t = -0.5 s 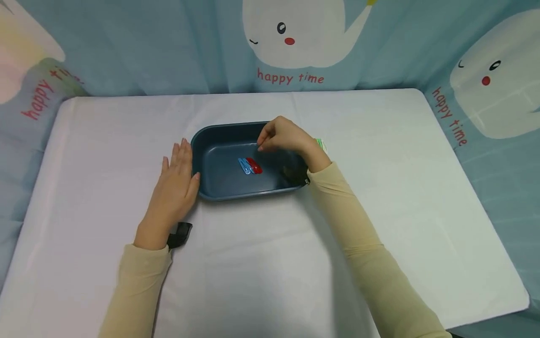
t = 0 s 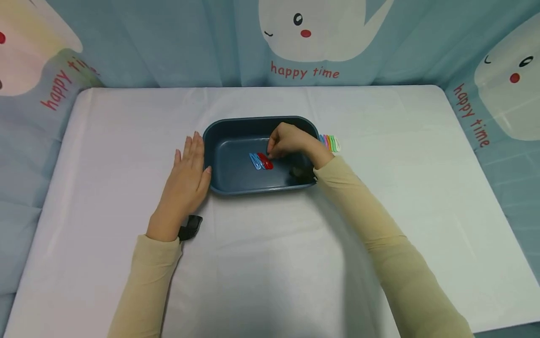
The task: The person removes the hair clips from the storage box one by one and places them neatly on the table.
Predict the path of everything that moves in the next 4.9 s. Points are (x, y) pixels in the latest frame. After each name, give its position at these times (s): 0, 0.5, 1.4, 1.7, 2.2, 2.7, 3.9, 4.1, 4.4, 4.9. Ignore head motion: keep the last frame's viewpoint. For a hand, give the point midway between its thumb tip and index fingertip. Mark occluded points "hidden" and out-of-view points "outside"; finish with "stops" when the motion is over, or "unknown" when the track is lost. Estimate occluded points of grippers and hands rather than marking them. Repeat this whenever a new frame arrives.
red hair clip: (267, 161) (268, 161) (268, 160) (268, 158) (268, 154) (274, 149) (319, 135) (329, 132) (339, 137) (340, 142)
right hand: (264, 154) (262, 157) (262, 156) (262, 153) (261, 149) (267, 143) (317, 131) (326, 128) (337, 132) (337, 138)

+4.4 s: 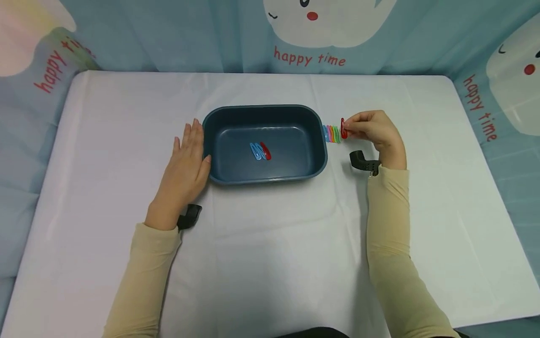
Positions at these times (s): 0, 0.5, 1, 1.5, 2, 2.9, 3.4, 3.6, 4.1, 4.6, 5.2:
red hair clip: (266, 150) (266, 150) (266, 150) (266, 150) (266, 150) (265, 152) (268, 149) (267, 147) (282, 137) (304, 128) (337, 120)
right hand: (341, 124) (341, 130) (340, 121) (307, 122) (273, 130) (259, 148) (260, 146) (261, 143) (275, 132) (299, 124) (333, 117)

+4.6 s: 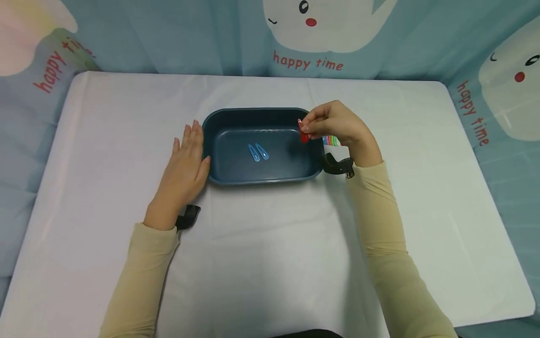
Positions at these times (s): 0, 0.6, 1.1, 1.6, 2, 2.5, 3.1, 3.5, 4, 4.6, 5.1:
red hair clip: (303, 131) (334, 123) (341, 133) (343, 136) stops
right hand: (298, 127) (331, 120) (339, 128) (338, 132) (342, 130) (335, 121) (292, 125) (267, 135) (258, 148) stops

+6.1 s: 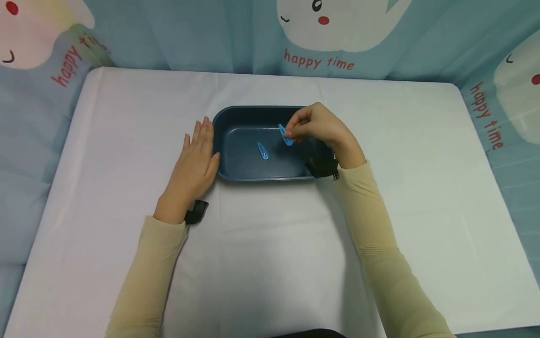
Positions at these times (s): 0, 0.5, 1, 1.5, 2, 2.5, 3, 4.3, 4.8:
blue hair clip: (286, 134) (324, 128) (347, 130) (355, 135) stops
right hand: (283, 131) (321, 127) (344, 128) (352, 132) (351, 134) (354, 133) (334, 121) (258, 147) (256, 150)

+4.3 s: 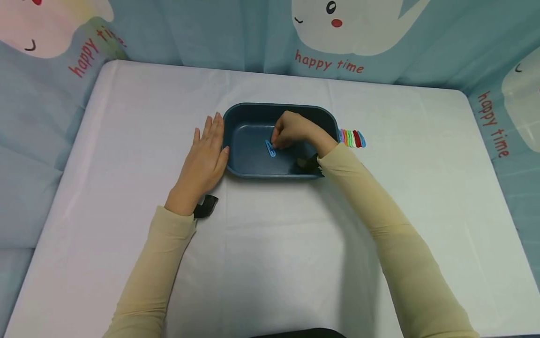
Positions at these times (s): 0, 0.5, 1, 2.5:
blue hair clip: (270, 148) (270, 150) (270, 147) (329, 120)
right hand: (268, 145) (265, 148) (265, 145) (327, 117)

